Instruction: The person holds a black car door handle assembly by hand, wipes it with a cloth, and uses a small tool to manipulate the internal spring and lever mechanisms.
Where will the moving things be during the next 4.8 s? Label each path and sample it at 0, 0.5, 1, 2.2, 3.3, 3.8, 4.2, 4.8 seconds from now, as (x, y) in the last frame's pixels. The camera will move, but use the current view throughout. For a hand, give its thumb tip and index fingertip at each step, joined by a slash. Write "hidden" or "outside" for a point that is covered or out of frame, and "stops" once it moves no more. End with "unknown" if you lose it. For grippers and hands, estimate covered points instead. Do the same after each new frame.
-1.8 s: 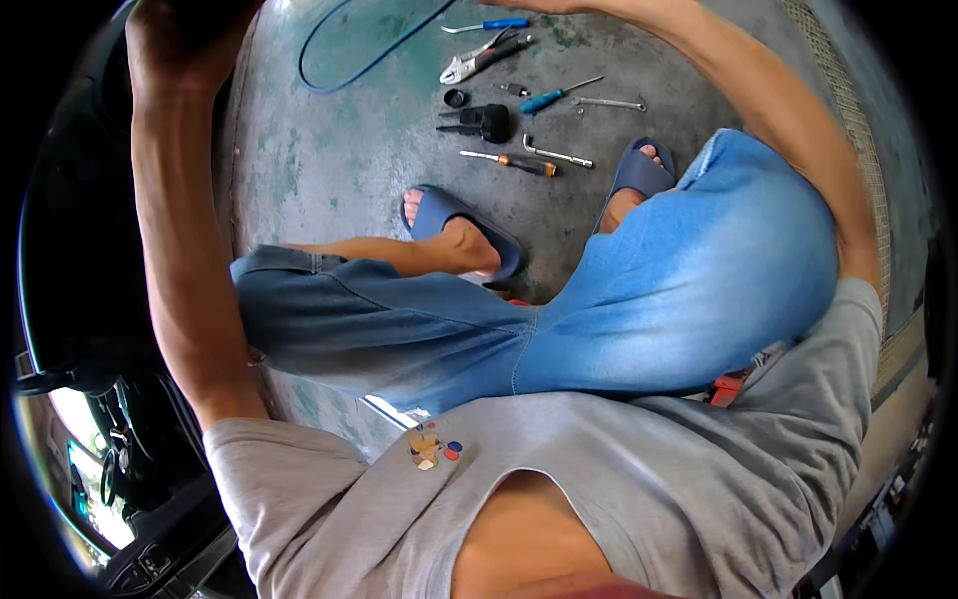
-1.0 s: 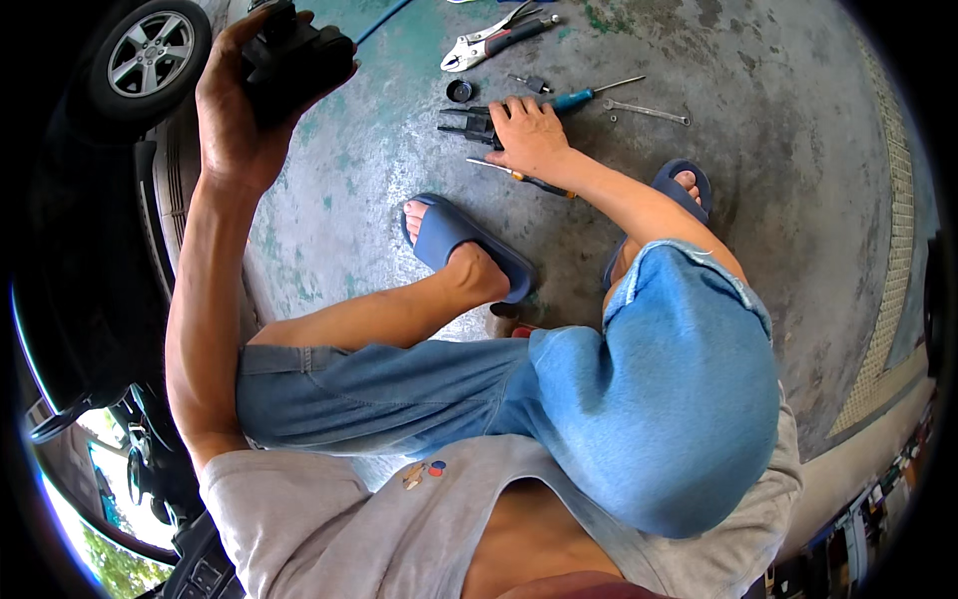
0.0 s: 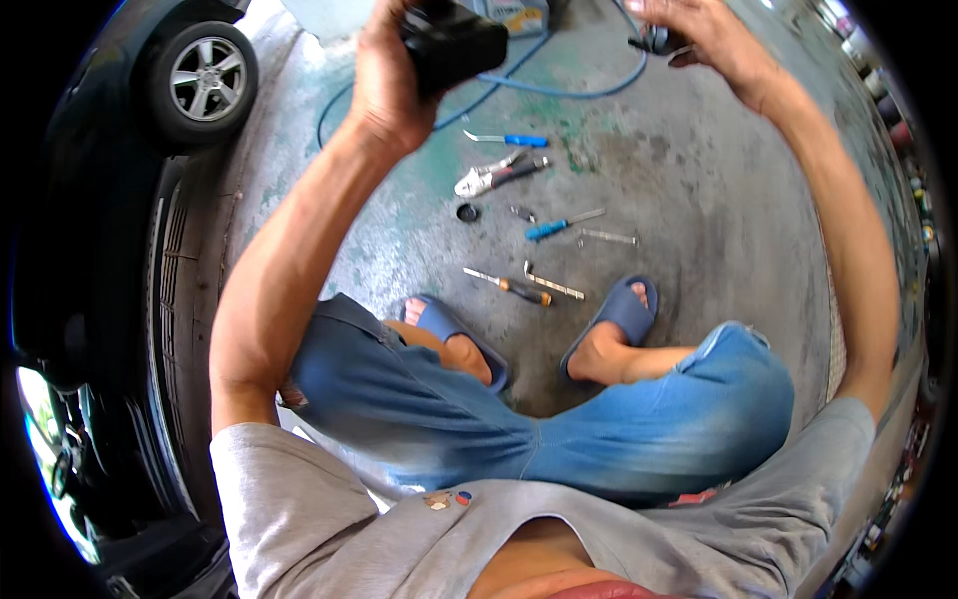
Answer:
black handle housing with metal spring: (452, 45) outside outside outside outside outside outside outside
black forked plastic handle bracket: (659, 39) (602, 23) outside (719, 8) outside hidden hidden hidden
right hand: (635, 15)/(636, 5) (571, 117)/(627, 4) (543, 129)/outside (586, 54)/(627, 17) (632, 51)/outside unknown

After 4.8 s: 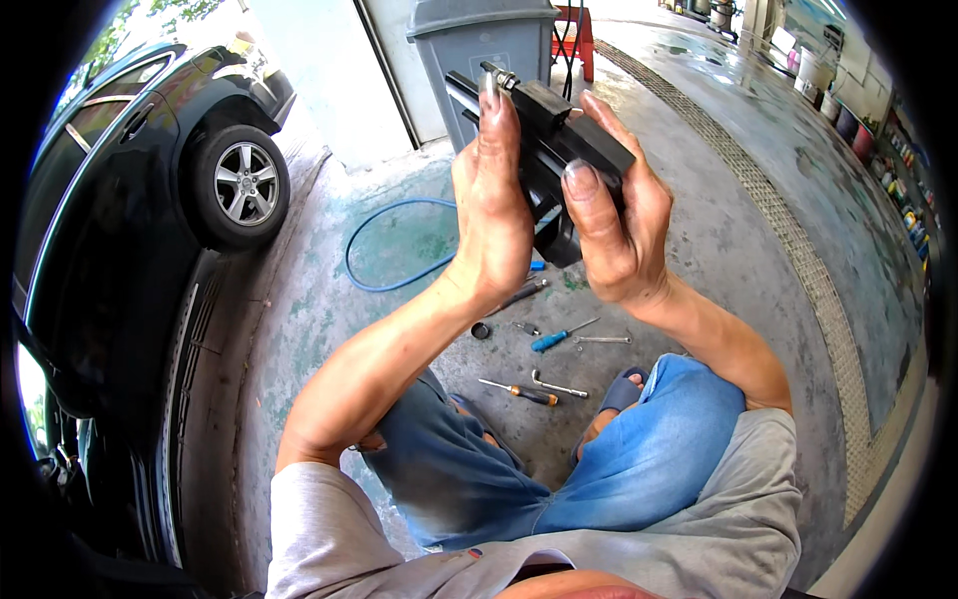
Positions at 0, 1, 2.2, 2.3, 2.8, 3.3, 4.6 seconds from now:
black handle housing with metal spring: (539, 132) (540, 125) (532, 164) (523, 165) (492, 162) (489, 160) (498, 164)
black forked plastic handle bracket: (587, 162) (574, 155) (568, 204) (558, 205) (546, 185) stops
left hand: (477, 100)/(555, 108) (460, 90)/(546, 84) (473, 119)/(568, 128) (462, 120)/(560, 128) (427, 121)/(523, 124) (423, 117)/(515, 124) (451, 121)/(517, 125)
right hand: (566, 173)/(590, 105) (629, 116)/(595, 58) (599, 159)/(574, 101) (578, 169)/(570, 105) (518, 200)/(543, 124) (507, 213)/(534, 133) (510, 209)/(531, 140)

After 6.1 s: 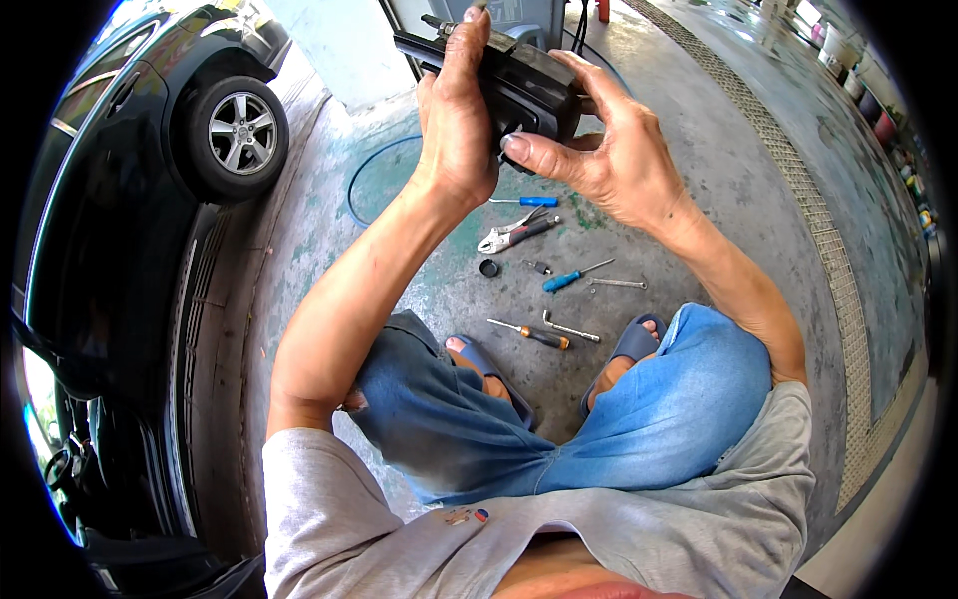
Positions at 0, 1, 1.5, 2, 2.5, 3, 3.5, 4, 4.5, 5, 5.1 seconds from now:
black handle housing with metal spring: (497, 75) (473, 57) (483, 37) (577, 41) (526, 27) (511, 1) outside outside outside stops
black forked plastic handle bracket: (545, 96) (538, 77) (554, 61) (616, 88) (585, 71) (581, 35) (577, 24) (573, 31) (557, 27) (566, 34) (567, 33)
left hand: (464, 19)/(514, 43) (374, 22)/(470, 16) (380, 5)/(488, 4) (591, 63)/(573, 71) (560, 39)/(575, 54) (537, 34)/(549, 43) (526, 25)/(537, 29) (516, 37)/(524, 37) (478, 27)/(511, 26) (520, 42)/(517, 32) (515, 36)/(513, 28)
right hand: (515, 156)/(556, 62) (499, 142)/(539, 76) (515, 118)/(552, 64) (634, 58)/(604, 47) (608, 85)/(580, 47) (564, 92)/(555, 50) (556, 86)/(550, 37) (550, 102)/(554, 22) (522, 109)/(558, 18) (541, 118)/(563, 15) (538, 120)/(562, 16)

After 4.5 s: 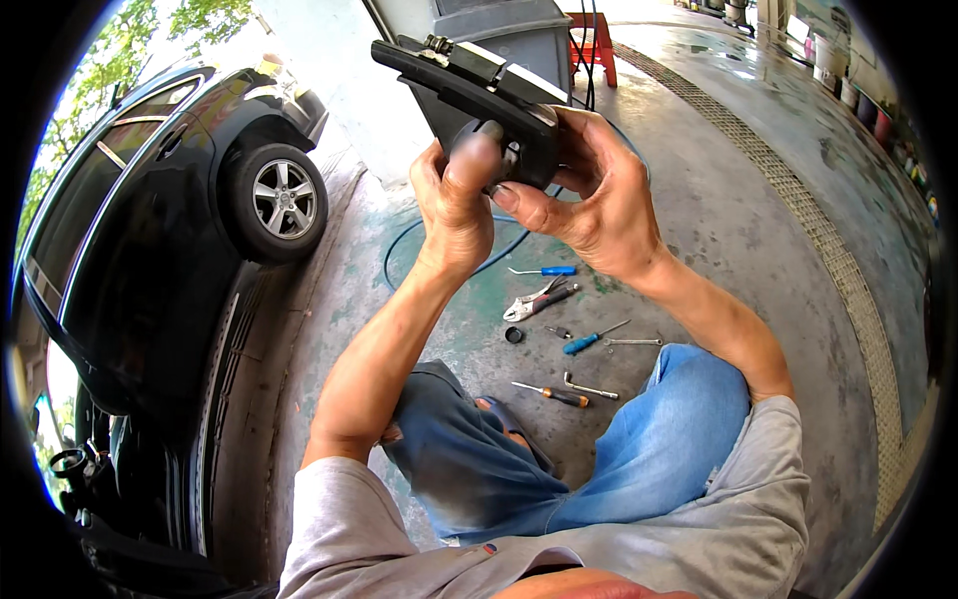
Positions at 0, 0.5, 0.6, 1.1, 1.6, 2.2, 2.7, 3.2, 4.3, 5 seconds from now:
black handle housing with metal spring: (464, 99) (464, 108) (464, 106) (468, 103) (458, 100) (452, 99) (370, 95) (359, 115) (366, 119) (365, 121)
black forked plastic handle bracket: (530, 129) (537, 134) (537, 133) (540, 132) (531, 128) (527, 126) (518, 130) (533, 132) (536, 153) (539, 154)
left hand: (471, 139)/(503, 126) (499, 150)/(506, 133) (495, 146)/(503, 130) (496, 145)/(499, 130) (486, 144)/(496, 125) (489, 144)/(491, 128) (379, 127)/(401, 104) (360, 153)/(392, 112) (374, 167)/(403, 110) (365, 171)/(421, 127)
right hand: (506, 199)/(534, 118) (519, 204)/(537, 115) (518, 206)/(536, 116) (519, 201)/(540, 113) (510, 199)/(534, 114) (511, 205)/(536, 113) (519, 206)/(543, 120) (535, 215)/(556, 124) (537, 231)/(548, 140) (544, 232)/(554, 131)

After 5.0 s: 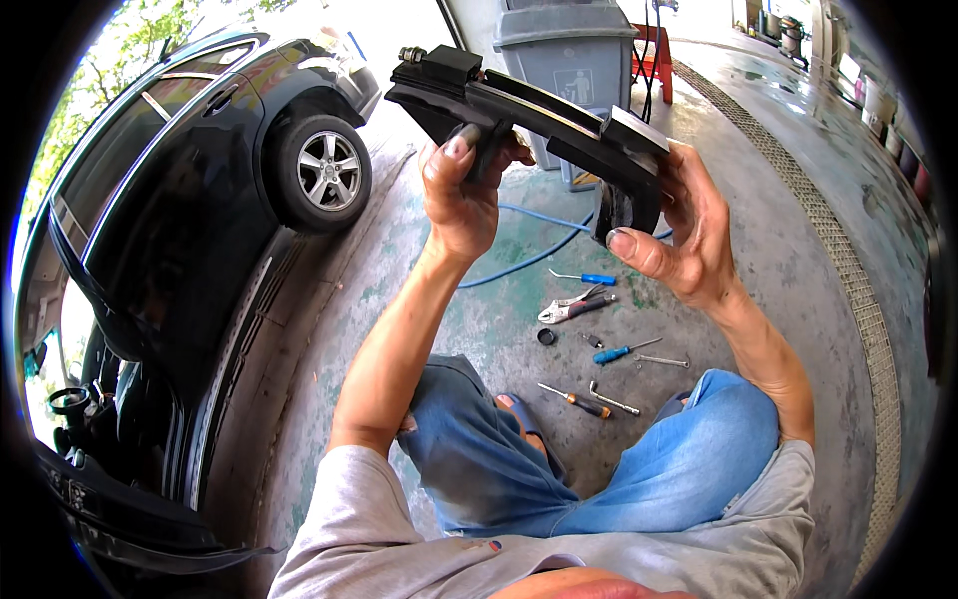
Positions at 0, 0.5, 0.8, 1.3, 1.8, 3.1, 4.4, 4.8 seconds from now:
black handle housing with metal spring: (446, 99) (441, 97) (427, 99) (434, 98) (440, 102) (457, 112) (536, 134) (544, 137)
black forked plastic handle bracket: (620, 162) (624, 161) (627, 157) (619, 163) (615, 173) (612, 180) stops
left hand: (440, 150)/(500, 114) (441, 140)/(477, 83) (419, 131)/(474, 86) (427, 135)/(481, 93) (428, 133)/(486, 94) (420, 120)/(482, 100) (520, 167)/(546, 123) (545, 171)/(565, 141)
right hand: (618, 239)/(633, 141) (628, 236)/(640, 142) (635, 226)/(643, 146) (623, 236)/(636, 145) (613, 240)/(622, 145) (609, 248)/(615, 157) (595, 247)/(604, 156) (590, 248)/(603, 152)

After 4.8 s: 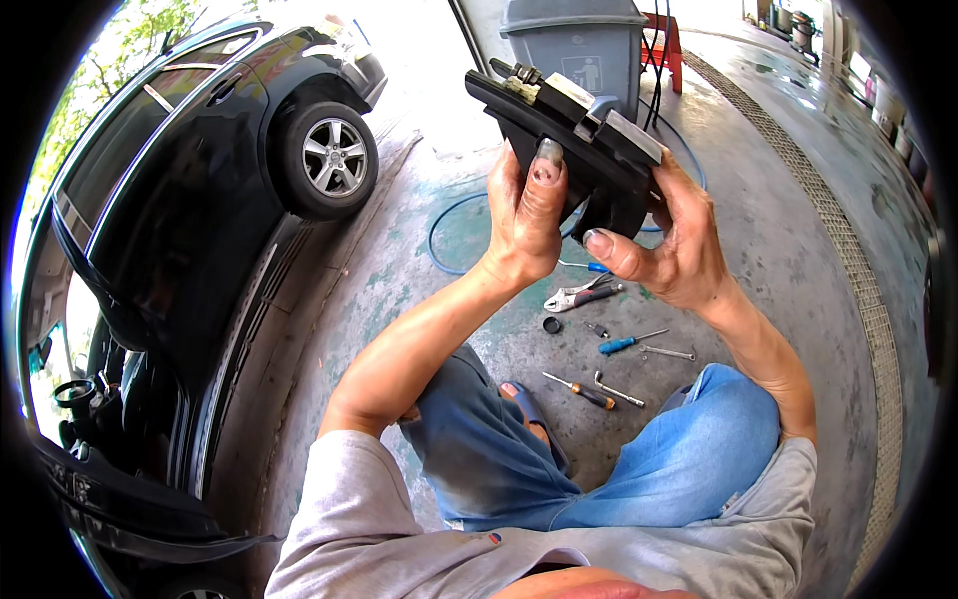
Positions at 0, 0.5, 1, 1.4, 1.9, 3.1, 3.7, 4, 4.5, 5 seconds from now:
black handle housing with metal spring: (548, 123) (523, 107) (544, 120) (546, 122) (548, 121) (547, 124) (546, 125) (552, 125) (549, 123) (542, 118)
black forked plastic handle bracket: (617, 171) (617, 170) (611, 169) (614, 169) (615, 169) (610, 171) (615, 178) (614, 185) (607, 185) (604, 185)
left hand: (549, 158)/(570, 127) (500, 126)/(528, 110) (558, 151)/(561, 126) (552, 147)/(563, 127) (552, 146)/(577, 132) (558, 146)/(581, 142) (598, 159)/(595, 133) (610, 165)/(599, 142) (608, 152)/(590, 132) (611, 156)/(586, 133)
right hand: (596, 238)/(610, 139) (596, 234)/(609, 140) (588, 238)/(609, 138) (588, 242)/(607, 141) (588, 237)/(610, 139) (582, 233)/(623, 132) (584, 231)/(623, 131) stops

